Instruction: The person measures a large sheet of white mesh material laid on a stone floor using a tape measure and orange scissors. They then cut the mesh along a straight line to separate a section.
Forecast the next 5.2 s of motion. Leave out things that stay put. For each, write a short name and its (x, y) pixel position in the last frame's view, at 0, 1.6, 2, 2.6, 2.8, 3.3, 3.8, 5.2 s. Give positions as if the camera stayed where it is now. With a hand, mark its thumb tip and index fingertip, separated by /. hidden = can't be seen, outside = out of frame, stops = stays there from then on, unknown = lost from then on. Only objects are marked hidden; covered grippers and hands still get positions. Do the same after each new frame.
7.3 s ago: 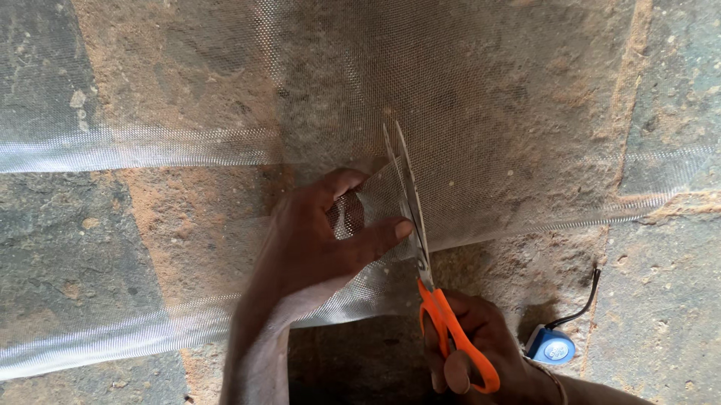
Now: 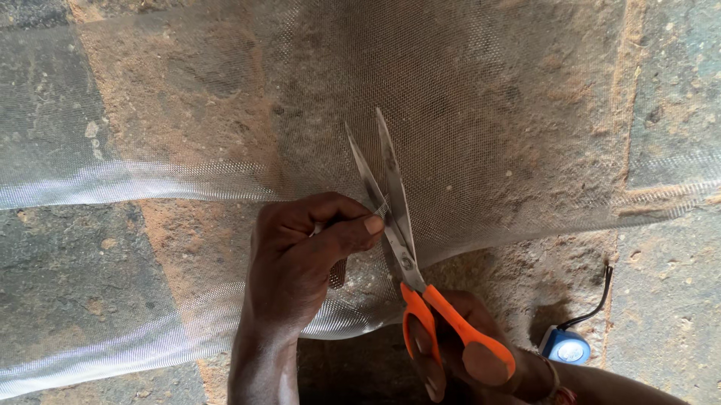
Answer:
orange-handled scissors: hidden hidden (398, 287) (395, 279) (394, 281) (401, 299) (399, 304) (532, 194)
large white mesh sheet: (451, 118) (441, 132) (439, 133) (438, 130) (439, 130) (438, 130) (439, 131) (366, 68)
narrow white mesh strip: (158, 326) (124, 326) (112, 329) (111, 325) (112, 326) (112, 326) (113, 326) (120, 337)
left hand: (367, 223)/(374, 232) (359, 220)/(360, 226) (359, 232)/(364, 235) (355, 235)/(364, 235) (358, 235)/(367, 236) (353, 233)/(360, 232) (351, 238)/(354, 238) (345, 221)/(330, 228)

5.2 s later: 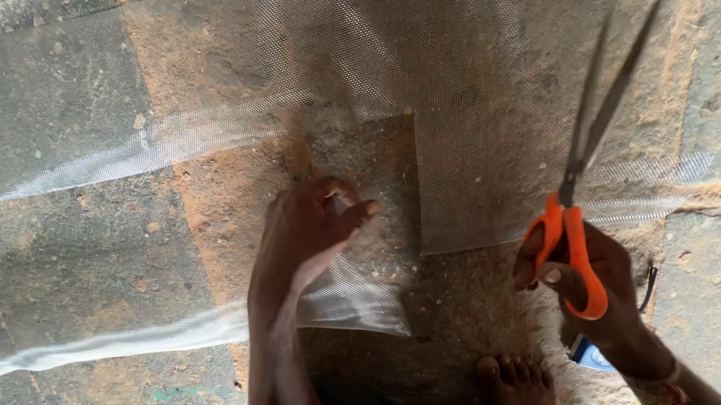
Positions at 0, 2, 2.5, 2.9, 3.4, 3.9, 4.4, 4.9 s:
orange-handled scissors: (568, 186) hidden (620, 45) (624, 68) (614, 51) (593, 35) (503, 220) (485, 273)
large white mesh sheet: (445, 79) (445, 79) (445, 79) (445, 79) (445, 79) (445, 79) (445, 79) (400, 79)
narrow white mesh strip: (163, 309) (42, 345) (152, 270) (158, 278) (116, 272) (10, 326) (42, 296) (42, 296)
left hand: (370, 209)/(356, 216) (115, 271)/(66, 299) (127, 276)/(96, 286) (131, 288)/(102, 287) (140, 280)/(107, 283) (115, 275)/(73, 277) (359, 127)/(371, 139) (376, 120)/(387, 121)

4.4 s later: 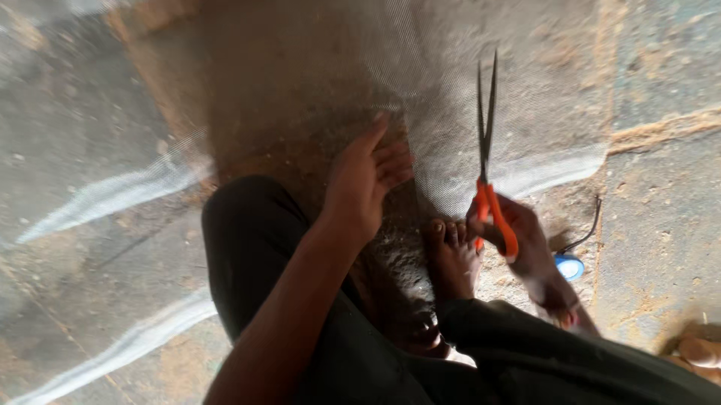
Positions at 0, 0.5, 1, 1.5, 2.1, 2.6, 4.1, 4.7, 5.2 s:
orange-handled scissors: (483, 182) (473, 224) (464, 234) (463, 235) (446, 220) (425, 189) (419, 167) stops
large white mesh sheet: (383, 62) (391, 98) (395, 105) (395, 109) (396, 108) (399, 108) (390, 108) stops
left hand: (365, 130)/(371, 132) (377, 120)/(383, 115) (382, 113)/(388, 122) (384, 113)/(388, 124) (385, 113)/(391, 127) (394, 115)/(395, 130) stops
right hand: (469, 225)/(470, 219) (503, 270)/(470, 248) (495, 272)/(462, 267) (497, 270)/(473, 279) (480, 260)/(448, 257) (453, 227)/(425, 231) (437, 215)/(417, 207) (431, 217)/(417, 204) (428, 212)/(417, 200)

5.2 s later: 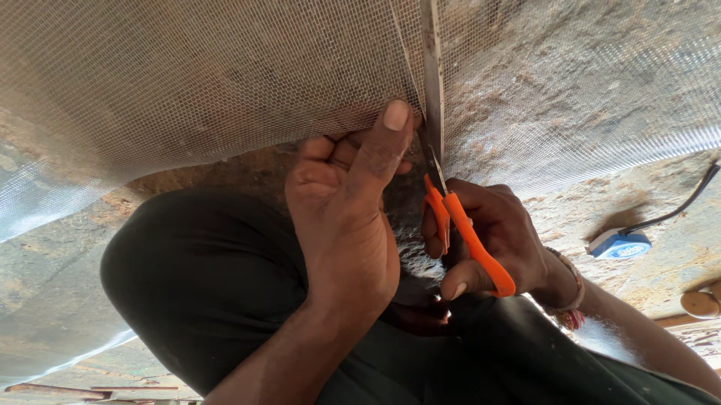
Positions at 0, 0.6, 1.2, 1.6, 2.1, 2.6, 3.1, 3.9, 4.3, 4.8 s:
orange-handled scissors: (436, 174) (437, 174) (436, 170) (437, 174) (436, 172) (434, 174) (434, 174) (433, 171) (435, 161) (432, 154)
large white mesh sheet: (383, 56) (382, 54) (374, 53) (376, 45) (376, 44) (371, 37) (371, 7) outside outside outside
left hand: (396, 129)/(400, 143) (394, 127)/(391, 132) (395, 127)/(386, 129) (394, 128)/(384, 130) (393, 128)/(396, 134) (393, 129)/(392, 130) (394, 126)/(380, 118) (393, 124)/(381, 121) stops
right hand: (455, 300)/(435, 233) (454, 296)/(433, 229) (468, 299)/(441, 237) (466, 275)/(443, 241) (459, 269)/(445, 245) (474, 294)/(444, 246) (465, 295)/(441, 246) (442, 283)/(439, 244) (476, 285)/(443, 241) (459, 275)/(442, 233)

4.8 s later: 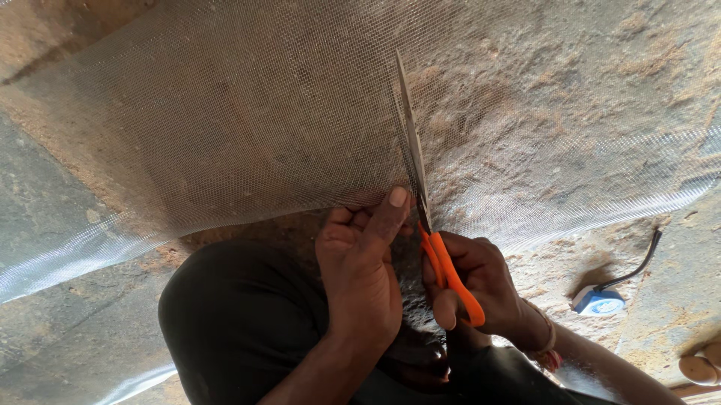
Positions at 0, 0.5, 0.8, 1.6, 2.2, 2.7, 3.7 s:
orange-handled scissors: (425, 217) (423, 217) (424, 215) (421, 199) (420, 198) (417, 177) (415, 177)
large white mesh sheet: (377, 101) (378, 93) (378, 91) (372, 85) (361, 66) (358, 61) (356, 55)
right hand: (448, 310)/(435, 281) (425, 303)/(432, 278) (435, 309)/(433, 278) (434, 290)/(433, 265) (445, 289)/(428, 262) (444, 271)/(428, 251) (431, 269)/(416, 242)

